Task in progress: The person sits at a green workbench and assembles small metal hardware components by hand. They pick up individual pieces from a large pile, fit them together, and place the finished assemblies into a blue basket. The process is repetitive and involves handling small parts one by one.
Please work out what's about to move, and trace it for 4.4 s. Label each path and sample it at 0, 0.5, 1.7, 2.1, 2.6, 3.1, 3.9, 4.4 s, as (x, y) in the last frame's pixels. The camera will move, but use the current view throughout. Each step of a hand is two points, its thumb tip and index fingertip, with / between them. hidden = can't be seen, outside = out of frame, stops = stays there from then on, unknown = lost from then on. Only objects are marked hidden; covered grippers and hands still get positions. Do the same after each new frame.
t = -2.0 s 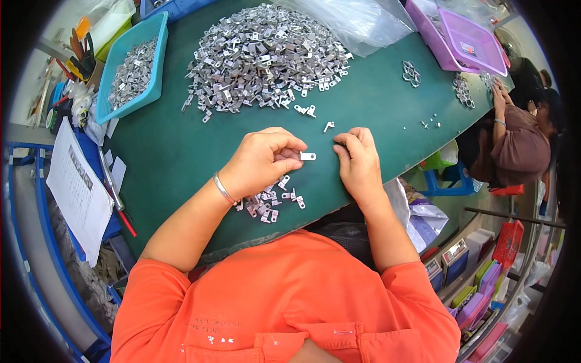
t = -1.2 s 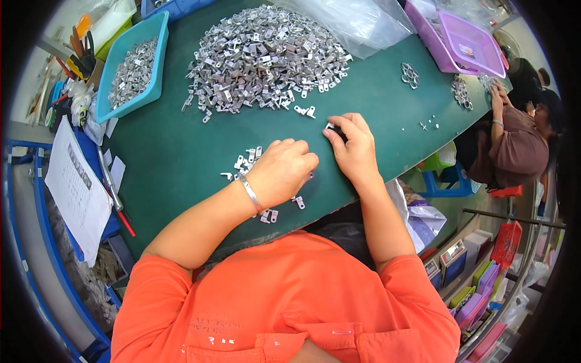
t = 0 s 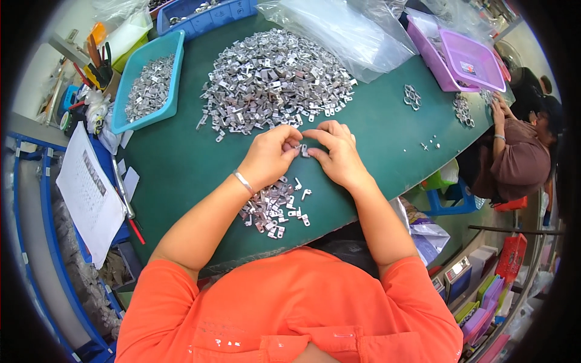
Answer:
small metal L-bracket: hidden hidden (277, 137) (259, 142) (279, 160) hidden hidden hidden
left hand: (296, 150)/(298, 142) (282, 156)/(285, 150) (269, 141)/(272, 132) (253, 139)/(258, 135) (268, 161)/(273, 160) (266, 157)/(266, 147) (267, 158)/(267, 146) (272, 167)/(273, 160)
right hand: (315, 151)/(308, 137) (306, 160)/(301, 155) (311, 143)/(314, 136) (307, 158)/(306, 152) (305, 167)/(301, 167) (308, 135)/(308, 133) (307, 147)/(304, 140) (302, 154)/(298, 147)

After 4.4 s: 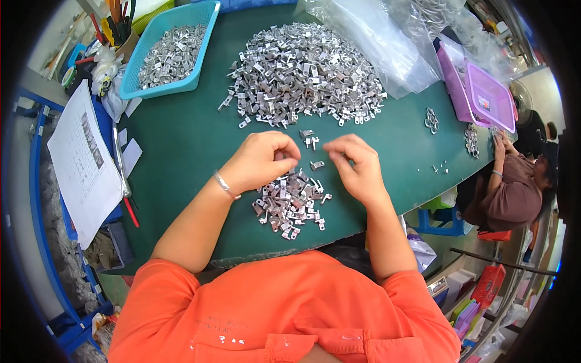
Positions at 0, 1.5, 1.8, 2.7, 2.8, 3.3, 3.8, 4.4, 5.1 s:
small metal L-bracket: hidden hidden hidden (297, 130) (298, 131) (317, 141) hidden hidden hidden
left hand: (294, 165)/(296, 157) (289, 176)/(288, 167) (282, 138)/(285, 123) (282, 137)/(287, 132) (282, 137)/(287, 133) (279, 188)/(283, 185) (281, 138)/(279, 124) (273, 136)/(274, 129) (270, 134)/(272, 126)
right hand: (328, 156)/(325, 149) (318, 155)/(318, 146) (298, 129)/(295, 117) (312, 147)/(306, 138) (307, 140)/(306, 130) (324, 141)/(315, 143) (304, 116)/(314, 115) (307, 125)/(306, 118) (313, 132)/(313, 124)

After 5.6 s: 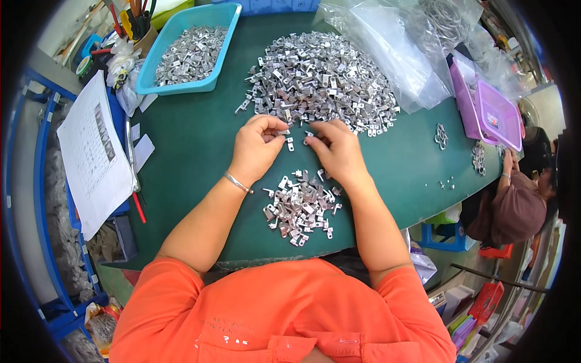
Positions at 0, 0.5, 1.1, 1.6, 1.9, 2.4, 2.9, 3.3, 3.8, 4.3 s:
small metal L-bracket: (283, 132) (300, 133) (297, 130) (289, 132) (283, 191) hidden hidden hidden hidden hidden
small metal L-bracket: (309, 135) (318, 150) (312, 141) hidden hidden hidden hidden hidden hidden hidden
left hand: (284, 136)/(284, 127) (289, 134)/(295, 127) (284, 130)/(287, 123) (276, 129)/(279, 123) (279, 183)/(282, 183) (273, 141)/(271, 131) (276, 137)/(275, 129) (275, 130)/(280, 129) (285, 146)/(284, 134) (283, 135)/(287, 130)
right hand: (313, 139)/(314, 130) (323, 148)/(318, 144) (315, 140)/(313, 135) (319, 146)/(315, 140) (302, 166)/(298, 159) (294, 130)/(286, 118) (301, 144)/(302, 125) (315, 146)/(309, 138) (310, 140)/(307, 137) (310, 125)/(304, 119)

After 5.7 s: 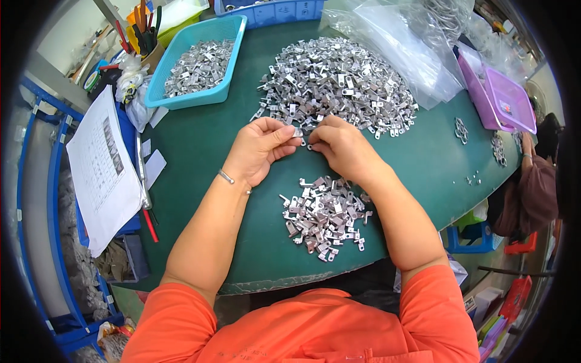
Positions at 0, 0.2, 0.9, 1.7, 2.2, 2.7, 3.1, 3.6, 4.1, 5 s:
small metal L-bracket: hidden hidden (305, 149) (296, 133) (304, 150) hidden hidden hidden hidden hidden
left hand: (288, 127)/(290, 125) (288, 128)/(291, 125) (299, 151)/(298, 139) (289, 128)/(295, 121) (296, 144)/(299, 137) (305, 169)/(306, 162) (289, 141)/(289, 128) (306, 170)/(307, 158) (295, 143)/(293, 133) (297, 148)/(297, 139)
right hand: (316, 146)/(311, 137) (322, 138)/(317, 137) (319, 138)/(318, 131) (325, 140)/(322, 142) (311, 129)/(318, 128) (330, 182)/(325, 179) (324, 113)/(323, 99) (324, 113)/(325, 103) (316, 123)/(306, 109) (323, 131)/(321, 115)

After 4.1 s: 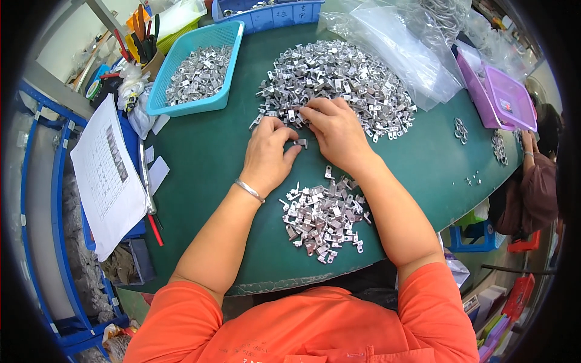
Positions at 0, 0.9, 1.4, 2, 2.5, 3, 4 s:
small metal L-bracket: hidden (318, 129) (306, 145) (222, 89) hidden hidden hidden
left hand: (295, 148)/(293, 138) (297, 152)/(297, 144) (298, 137)/(303, 132) (227, 97)/(225, 88) (302, 161)/(300, 155) (283, 150)/(286, 134) (298, 145)/(305, 141)
right hand: (315, 128)/(305, 114) (322, 136)/(319, 120) (313, 151)/(315, 126) (336, 144)/(338, 140) (330, 151)/(327, 152) (306, 144)/(300, 137) (332, 118)/(332, 117)

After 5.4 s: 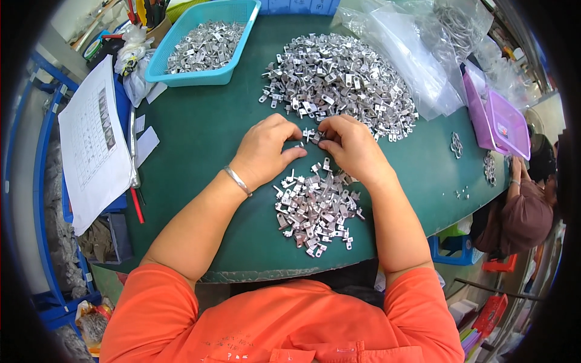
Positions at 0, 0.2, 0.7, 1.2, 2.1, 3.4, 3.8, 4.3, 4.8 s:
small metal L-bracket: (300, 145) (292, 131) (302, 134) hidden hidden hidden hidden hidden hidden
small metal L-bracket: hidden hidden hidden hidden hidden hidden (336, 131) (331, 142) hidden
left hand: (298, 147)/(296, 136) (295, 137)/(294, 129) (294, 133)/(299, 129) (294, 141)/(297, 130) (299, 145)/(298, 138) (309, 158)/(317, 154) (308, 135)/(308, 129) (297, 132)/(302, 130) (293, 137)/(301, 114)
right hand: (323, 143)/(324, 131) (324, 140)/(327, 129) (330, 140)/(331, 128) (327, 147)/(327, 141) (339, 140)/(334, 135) (345, 138)/(347, 135) (340, 137)/(347, 138) (345, 151)/(340, 151) (341, 122)/(338, 117)

